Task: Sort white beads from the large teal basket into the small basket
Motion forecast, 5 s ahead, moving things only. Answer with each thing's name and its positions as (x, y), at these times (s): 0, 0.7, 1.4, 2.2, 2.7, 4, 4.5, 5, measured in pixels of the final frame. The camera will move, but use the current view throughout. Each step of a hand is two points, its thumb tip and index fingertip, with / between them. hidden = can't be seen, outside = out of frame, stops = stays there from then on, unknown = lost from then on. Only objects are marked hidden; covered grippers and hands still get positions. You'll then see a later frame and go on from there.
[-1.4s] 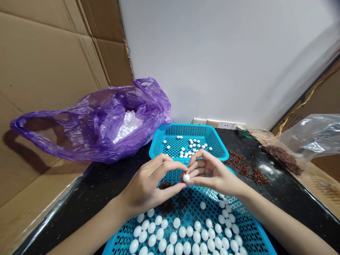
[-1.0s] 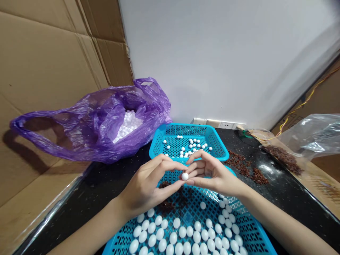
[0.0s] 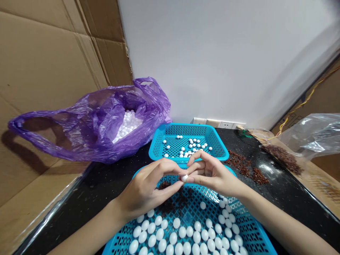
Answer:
white bead: (184, 178) (184, 179) (183, 179) (186, 150) (187, 137) stops
white bead: (203, 205) (203, 205) (203, 205) (203, 205) (203, 205) (189, 184) (192, 166) (189, 172)
left hand: (178, 182)/(182, 172) (179, 181)/(184, 177) (179, 181)/(185, 167) (181, 181)/(186, 171) (175, 200)/(177, 202) (180, 187)/(180, 191) (176, 175)/(179, 177) (178, 175)/(181, 177)
right hand: (190, 183)/(192, 167) (190, 183)/(192, 167) (189, 183)/(191, 168) (198, 150)/(204, 153) (193, 175)/(194, 177) (194, 191)/(188, 186) (194, 170)/(191, 165) (194, 176)/(190, 169)

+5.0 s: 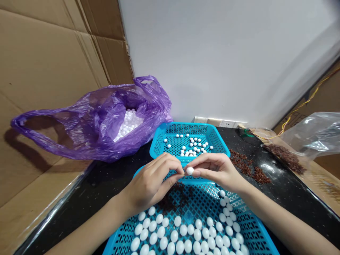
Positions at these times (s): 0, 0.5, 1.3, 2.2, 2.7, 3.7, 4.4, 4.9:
white bead: (190, 171) (190, 172) (189, 173) (188, 174) (189, 162) hidden hidden hidden
white bead: hidden hidden hidden hidden hidden hidden (195, 193) (192, 178)
left hand: (178, 174)/(182, 176) (179, 175)/(182, 179) (178, 176)/(183, 179) (178, 177)/(182, 178) (180, 176)/(182, 169) (175, 203)/(175, 207) (182, 185)/(180, 190) (180, 177)/(185, 179)
right hand: (195, 174)/(190, 168) (195, 177)/(191, 170) (193, 178)/(188, 169) (193, 180)/(188, 172) (193, 167)/(188, 162) (204, 200)/(207, 199) (193, 207)/(191, 209) (189, 186)/(184, 185)

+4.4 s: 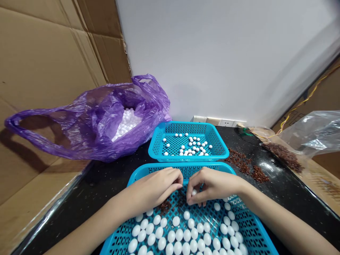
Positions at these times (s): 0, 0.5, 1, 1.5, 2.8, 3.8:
white bead: (194, 193) (190, 177) (189, 164) (188, 168) (186, 178) (188, 174)
left hand: (180, 184)/(179, 189) (179, 176)/(184, 179) (179, 178)/(185, 177) (180, 183)/(184, 183) (182, 180)/(171, 182) (188, 205)/(175, 196)
right hand: (192, 207)/(189, 208) (187, 186)/(183, 184) (191, 168)/(183, 163) (191, 174)/(186, 169) (191, 183)/(188, 178) (192, 180)/(189, 172)

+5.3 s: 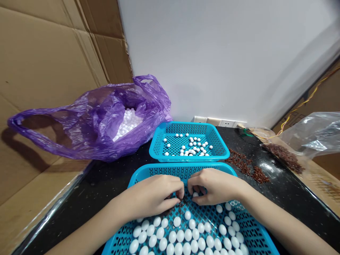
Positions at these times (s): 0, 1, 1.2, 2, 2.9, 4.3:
white bead: (195, 195) (189, 171) (190, 168) (187, 179) (187, 182) (187, 186)
left hand: (176, 200)/(180, 202) (185, 189)/(186, 188) (185, 188)/(183, 187) (186, 192)/(181, 195) (187, 195)/(181, 192) (186, 196)/(188, 188)
right hand: (197, 200)/(194, 198) (191, 175)/(187, 172) (192, 172)/(189, 169) (193, 185)/(187, 177) (193, 186)/(187, 179) (193, 191)/(189, 185)

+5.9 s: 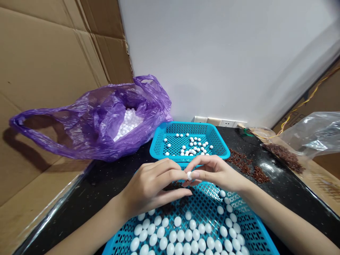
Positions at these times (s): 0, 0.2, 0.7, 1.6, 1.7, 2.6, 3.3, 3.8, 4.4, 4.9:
white bead: (190, 175) (190, 175) (190, 174) (188, 175) (188, 175) (192, 166) (189, 171) (189, 172) hidden hidden
left hand: (187, 191)/(189, 179) (187, 188)/(187, 180) (185, 183)/(186, 183) (181, 180)/(177, 183) (180, 181)/(177, 183) (179, 176)/(186, 168) (183, 176)/(184, 174) (182, 176)/(182, 178) (186, 195)/(192, 195) (178, 198)/(179, 200)
right hand: (192, 178)/(187, 175) (193, 177)/(189, 175) (192, 175)/(190, 173) (190, 179)/(191, 175) (190, 178)/(192, 175) (194, 169)/(193, 164) (193, 174)/(190, 168) (193, 176)/(191, 170) (205, 145)/(205, 141) (191, 173)/(188, 175)

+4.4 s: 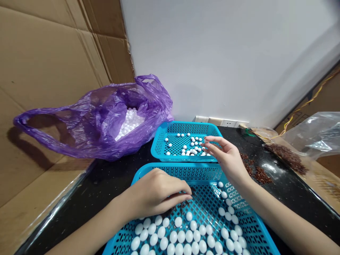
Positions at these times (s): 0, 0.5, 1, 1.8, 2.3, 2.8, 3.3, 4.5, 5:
white bead: (189, 216) (189, 216) (195, 215) (192, 168) (190, 173) (189, 167) (188, 169) (188, 173) (190, 167)
left hand: (187, 195)/(193, 195) (179, 198)/(181, 200) (173, 207)/(176, 211) (175, 204)/(176, 206) (184, 182)/(183, 185) (182, 171)/(182, 174) (182, 171)/(182, 175) (182, 174)/(181, 175) (176, 164)/(180, 157)
right hand: (207, 144)/(206, 141) (193, 173)/(189, 175) (201, 222)/(192, 220) (191, 174)/(191, 169) (190, 180)/(188, 175) (193, 174)/(189, 166) (192, 174)/(191, 169) (192, 179)/(192, 175) (192, 171)/(194, 170)

